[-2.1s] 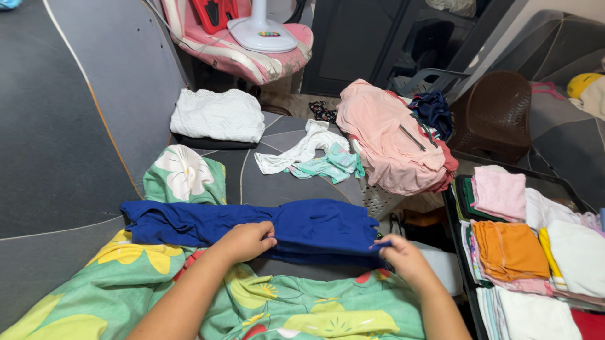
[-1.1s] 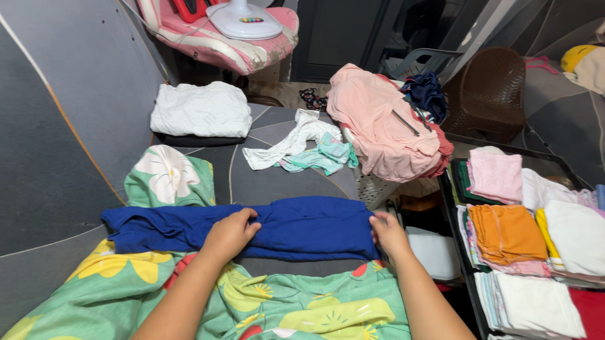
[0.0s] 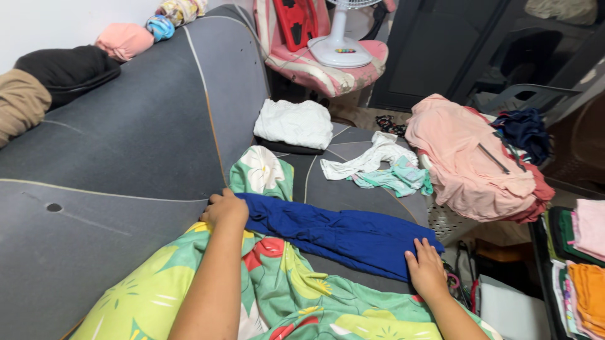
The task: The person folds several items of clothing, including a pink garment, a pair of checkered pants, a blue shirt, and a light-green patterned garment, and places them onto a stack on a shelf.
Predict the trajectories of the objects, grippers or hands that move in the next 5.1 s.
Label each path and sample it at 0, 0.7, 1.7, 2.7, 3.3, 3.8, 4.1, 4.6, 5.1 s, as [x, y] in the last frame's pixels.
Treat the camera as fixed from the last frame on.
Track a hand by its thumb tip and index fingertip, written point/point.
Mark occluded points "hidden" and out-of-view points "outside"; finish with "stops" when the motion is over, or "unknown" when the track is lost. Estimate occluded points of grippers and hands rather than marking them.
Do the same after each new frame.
royal blue shirt: [331, 236] [369, 246] [377, 241] [360, 242] [355, 234] [363, 240] [356, 233] [354, 233] [354, 254]
left hand: [240, 200]/[223, 193] [372, 208]/[376, 196] [340, 222]/[325, 203] [345, 252]/[347, 232] [323, 216]/[321, 212] [357, 236]/[350, 213] [364, 257]/[364, 226] [359, 257]/[361, 227] [310, 212]/[300, 195]
right hand: [407, 254]/[417, 240] [406, 257]/[422, 241] [328, 268]/[363, 226] [373, 245]/[384, 260] [374, 223]/[375, 218] [385, 240]/[384, 242] [373, 235]/[386, 212] [363, 238]/[369, 221] [364, 238]/[369, 222]

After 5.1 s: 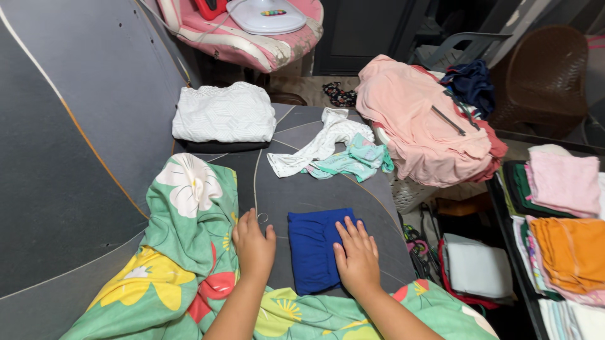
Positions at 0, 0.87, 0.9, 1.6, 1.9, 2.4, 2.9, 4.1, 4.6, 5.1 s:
loose white thread: [263, 217] [336, 225] [341, 225] [338, 231] [342, 231] hidden hidden hidden hidden hidden
left hand: [269, 227]/[253, 210] [334, 225]/[331, 222] [338, 225]/[337, 222] [334, 225]/[337, 232] [333, 225]/[338, 233] [328, 223]/[337, 232] [345, 216]/[345, 210] outside outside outside
right hand: [336, 246]/[339, 224] [338, 240]/[336, 212] [339, 240]/[335, 215] [340, 239]/[339, 238] [346, 227]/[344, 229] [402, 203]/[396, 200] [430, 192]/[422, 183] outside outside outside

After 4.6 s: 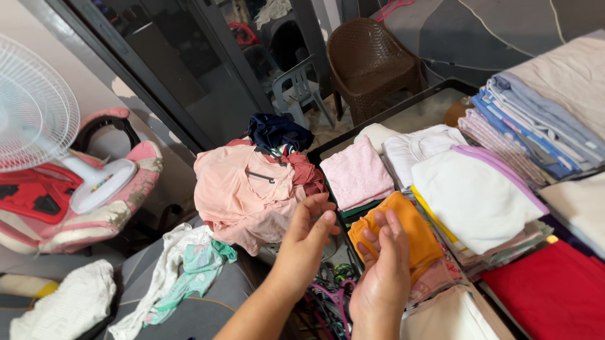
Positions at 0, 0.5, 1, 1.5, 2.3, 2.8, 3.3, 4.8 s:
left hand: [330, 215]/[329, 197] [358, 226]/[352, 206] [361, 230]/[355, 212] [342, 241]/[336, 221] [185, 318]/[184, 300] outside outside outside
right hand: [387, 231]/[390, 209] [404, 240]/[406, 217] [421, 241]/[418, 222] [413, 241]/[410, 218] [252, 305]/[259, 294] outside outside outside

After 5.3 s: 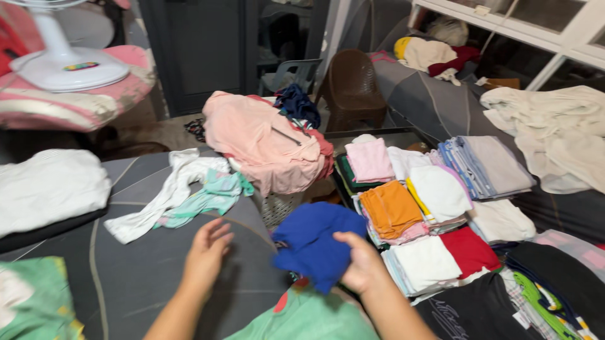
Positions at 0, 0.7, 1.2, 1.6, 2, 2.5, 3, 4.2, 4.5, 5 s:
royal blue shirt: [317, 242] [373, 153] [374, 152] [369, 149] [368, 151] [373, 151] [372, 153] [390, 156] stops
mint green patterned garment: [210, 195] [210, 195] [210, 195] [210, 195] [210, 195] [210, 195] [210, 195] [210, 195] [237, 186] [259, 211]
small white dotted garment: [170, 192] [170, 192] [170, 192] [170, 192] [170, 192] [170, 192] [170, 192] [170, 192] [170, 192] [204, 203]
left hand: [222, 239]/[216, 220] [222, 259]/[211, 237] [223, 259]/[213, 237] [223, 261]/[213, 238] [222, 261]/[212, 239] [224, 260]/[215, 237] [224, 258]/[215, 236] [231, 257]/[221, 236] [233, 259]/[221, 238] [223, 274]/[214, 254]
right hand: [338, 235]/[321, 231] [385, 150]/[381, 151] [386, 155]/[383, 158] [384, 158]/[400, 141] [381, 147]/[396, 140] [393, 156]/[404, 137] [365, 160]/[379, 143] [255, 159]/[256, 145] [196, 215]/[195, 200] [243, 248]/[244, 240]

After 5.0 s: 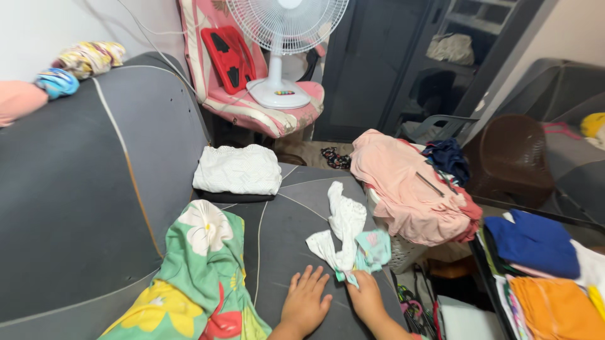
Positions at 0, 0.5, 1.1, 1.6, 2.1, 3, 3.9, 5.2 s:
mint green patterned garment: [371, 251] [385, 298] [349, 305] [325, 320] [346, 308] [366, 298] [390, 305] [317, 284]
small white dotted garment: [343, 227] [351, 241] stops
left hand: [329, 297]/[326, 275] outside/[308, 312] [332, 310]/[315, 261] [302, 256]/[309, 258] [364, 327]/[354, 272] [342, 318]/[342, 300] [298, 292]/[292, 280] [243, 307]/[243, 304]
right hand: [348, 280]/[350, 274] [348, 334]/[348, 322] [349, 277]/[349, 275] [390, 262]/[386, 259] [373, 270]/[360, 261] [420, 266]/[413, 256] [503, 246]/[498, 242] [396, 306]/[393, 306]

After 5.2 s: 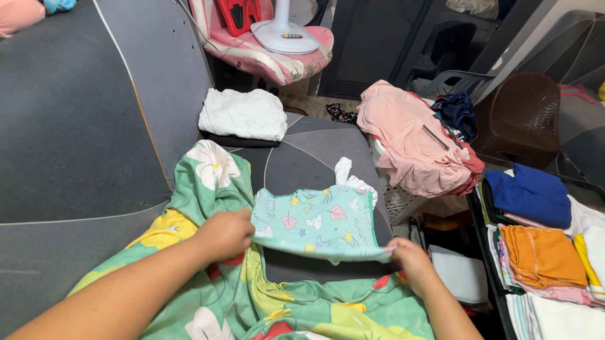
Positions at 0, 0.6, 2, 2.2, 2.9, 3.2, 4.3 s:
mint green patterned garment: [317, 224] [317, 218] [317, 220] [320, 229] [311, 228] [317, 236] [310, 234]
left hand: [246, 239]/[247, 237] [247, 217]/[243, 208] [275, 249]/[285, 241] [287, 227]/[289, 227] [255, 205]/[256, 200] [248, 221]/[254, 218] [277, 216]/[266, 201]
right hand: [389, 247]/[386, 248] [373, 248]/[370, 243] [360, 245]/[356, 233] [366, 217]/[364, 211] [375, 214]/[376, 210] [377, 246]/[374, 239] [344, 235]/[351, 216]

